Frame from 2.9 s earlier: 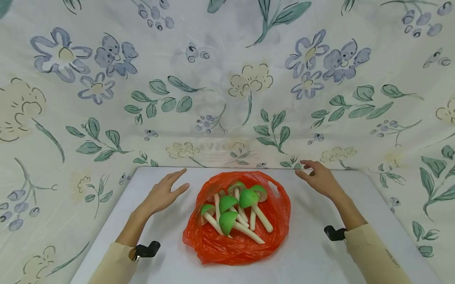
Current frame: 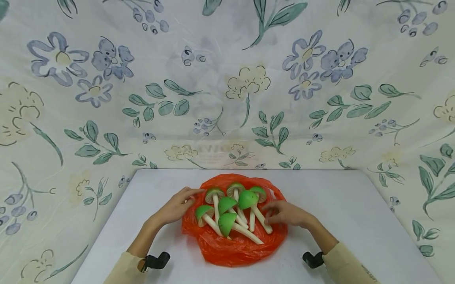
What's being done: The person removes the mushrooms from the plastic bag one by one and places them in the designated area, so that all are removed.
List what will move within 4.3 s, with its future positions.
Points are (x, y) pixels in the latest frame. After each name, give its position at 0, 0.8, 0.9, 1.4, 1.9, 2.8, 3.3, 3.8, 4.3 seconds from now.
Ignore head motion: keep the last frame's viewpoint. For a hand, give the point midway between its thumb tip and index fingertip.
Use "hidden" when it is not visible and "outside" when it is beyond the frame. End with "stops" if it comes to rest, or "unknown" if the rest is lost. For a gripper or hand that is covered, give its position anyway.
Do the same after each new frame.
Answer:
green-capped toy mushroom: (255, 209) (255, 209) (255, 209) (257, 206) (259, 205) (260, 202) (266, 194) (278, 186) (288, 183)
right hand: (250, 215) (250, 219) (250, 218) (252, 216) (254, 215) (256, 212) (260, 203) (268, 192) (278, 188)

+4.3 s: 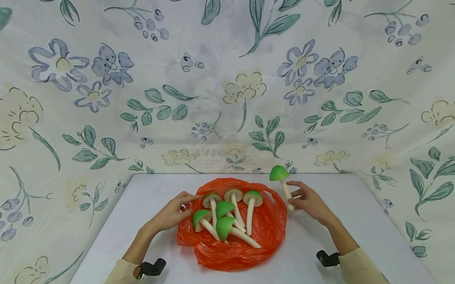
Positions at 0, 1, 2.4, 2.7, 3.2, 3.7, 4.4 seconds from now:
green-capped toy mushroom: (284, 185) (292, 194) stops
right hand: (275, 191) (280, 199) (282, 198) (283, 195) (279, 191) (261, 203) (245, 221)

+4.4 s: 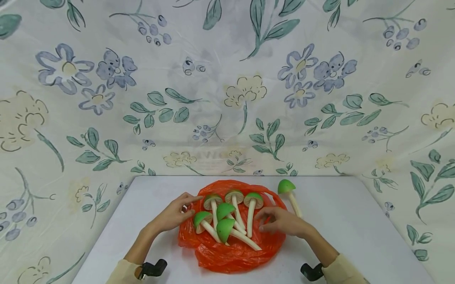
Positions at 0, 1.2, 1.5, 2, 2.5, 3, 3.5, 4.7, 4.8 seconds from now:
green-capped toy mushroom: (235, 234) (235, 234) (235, 234) (236, 233) (235, 234) (236, 231) (238, 225) (249, 211) (251, 210)
right hand: (246, 223) (236, 236) (235, 237) (235, 237) (235, 237) (235, 234) (237, 229) (246, 217) (247, 216)

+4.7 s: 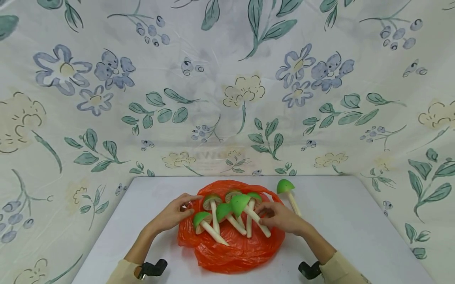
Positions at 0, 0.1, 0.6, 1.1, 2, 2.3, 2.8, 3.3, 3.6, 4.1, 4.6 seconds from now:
green-capped toy mushroom: (248, 211) (250, 210) (259, 204) (274, 194) (291, 187) (296, 187) (304, 188) (305, 192) stops
right hand: (245, 217) (246, 216) (255, 209) (266, 200) (280, 193) (287, 192) (293, 194) (294, 197) stops

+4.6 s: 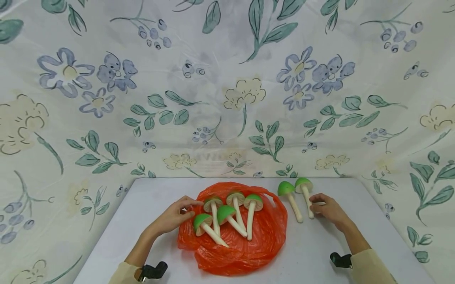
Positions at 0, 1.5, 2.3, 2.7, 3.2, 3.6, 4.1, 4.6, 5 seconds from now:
green-capped toy mushroom: (252, 211) (252, 211) (252, 211) (251, 211) (252, 211) (253, 209) (254, 203) (256, 199) (259, 195)
right hand: (297, 202) (277, 188) (245, 210) (242, 215) (240, 218) (240, 216) (241, 210) (243, 206) (247, 202)

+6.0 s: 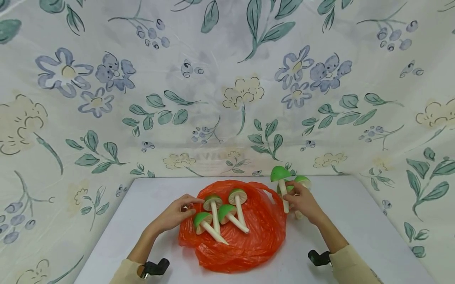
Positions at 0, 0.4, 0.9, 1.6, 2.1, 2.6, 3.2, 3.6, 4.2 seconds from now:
green-capped toy mushroom: (282, 185) (296, 183) (310, 183) (322, 185) (323, 186) stops
right hand: (270, 190) (284, 187) (296, 186) (309, 189) (312, 190) (311, 194) (309, 196) stops

